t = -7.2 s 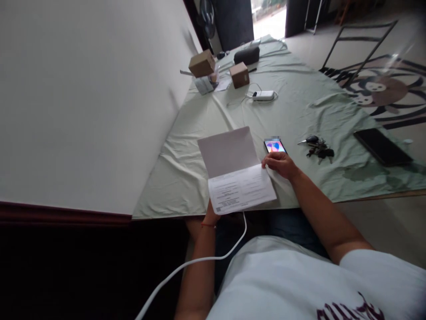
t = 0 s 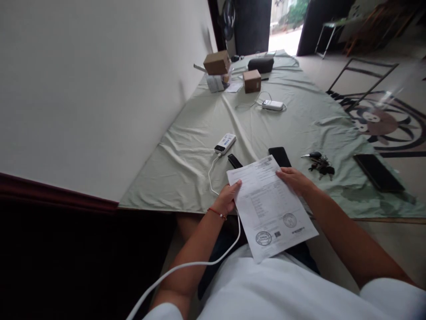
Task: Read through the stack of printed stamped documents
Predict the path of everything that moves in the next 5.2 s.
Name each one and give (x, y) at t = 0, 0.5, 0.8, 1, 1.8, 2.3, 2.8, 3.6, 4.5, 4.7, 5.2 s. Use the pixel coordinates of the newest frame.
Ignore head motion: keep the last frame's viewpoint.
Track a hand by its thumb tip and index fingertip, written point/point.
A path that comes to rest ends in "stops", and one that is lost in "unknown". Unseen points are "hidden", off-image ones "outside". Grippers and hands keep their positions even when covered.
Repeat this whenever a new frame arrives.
stack of printed stamped documents: (270, 205) (271, 202) (270, 199) (268, 207) (265, 203) (263, 205) (261, 207) (245, 172) stops
right hand: (272, 173)/(272, 176) (270, 174)/(276, 176) (272, 170)/(272, 170) (264, 160)/(258, 153) (241, 166)/(231, 166) (243, 171)/(232, 168) (258, 164)/(252, 156) (266, 174)/(262, 176) (269, 175)/(262, 174) (270, 173)/(263, 174) (273, 171)/(270, 177)

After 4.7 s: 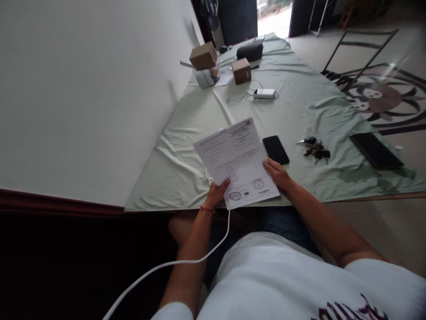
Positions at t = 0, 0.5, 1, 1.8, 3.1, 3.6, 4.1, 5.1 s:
stack of printed stamped documents: (236, 164) (236, 163) (233, 163) (249, 178) (244, 173) (241, 172) (249, 177) (237, 171)
right hand: (262, 164)/(257, 164) (265, 160)/(264, 167) (262, 164)/(264, 169) (270, 158)/(273, 158) (271, 161)/(273, 160) (271, 159)/(268, 168) (271, 160)/(273, 159) (270, 172)/(267, 170)

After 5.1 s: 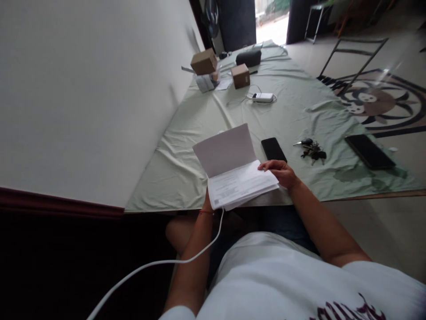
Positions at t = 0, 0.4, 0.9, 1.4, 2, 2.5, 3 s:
stack of printed stamped documents: (236, 172) (232, 173) (233, 170) (235, 168) (243, 176) (246, 177) (248, 180)
right hand: (268, 172)/(265, 170) (266, 180)/(263, 180) (270, 162)/(264, 156) (268, 173)/(264, 170) (268, 162)/(268, 147) (269, 158)/(270, 149) (269, 158)/(271, 154)

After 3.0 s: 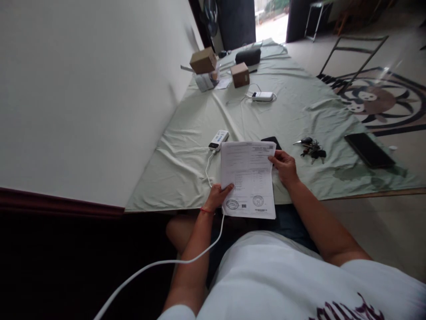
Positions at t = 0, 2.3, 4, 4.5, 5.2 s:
stack of printed stamped documents: (248, 179) (248, 175) (237, 166) (246, 164) (244, 162)
left hand: (234, 185)/(234, 187) (226, 184)/(222, 194) unknown
right hand: (269, 157)/(271, 153) (264, 157)/(266, 145) (259, 153)/(257, 148) (259, 157)/(261, 155) (258, 160)/(256, 160)

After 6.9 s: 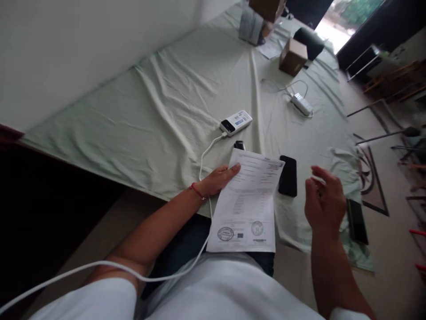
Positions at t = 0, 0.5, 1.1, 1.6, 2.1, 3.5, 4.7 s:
stack of printed stamped documents: (246, 201) (243, 207) (242, 210) (242, 215) (245, 213) stops
left hand: (243, 165)/(246, 178) (242, 162)/(241, 178) (240, 160)/(235, 173) (240, 168)/(233, 176) (239, 164)/(233, 174) (242, 160)/(239, 169) (243, 159)/(241, 167)
right hand: (301, 182)/(308, 167) (248, 161)/(248, 167) (242, 159)/(242, 165) (249, 161)/(251, 169) (250, 153)/(237, 150) (242, 157)/(240, 157) (251, 156)/(251, 161)

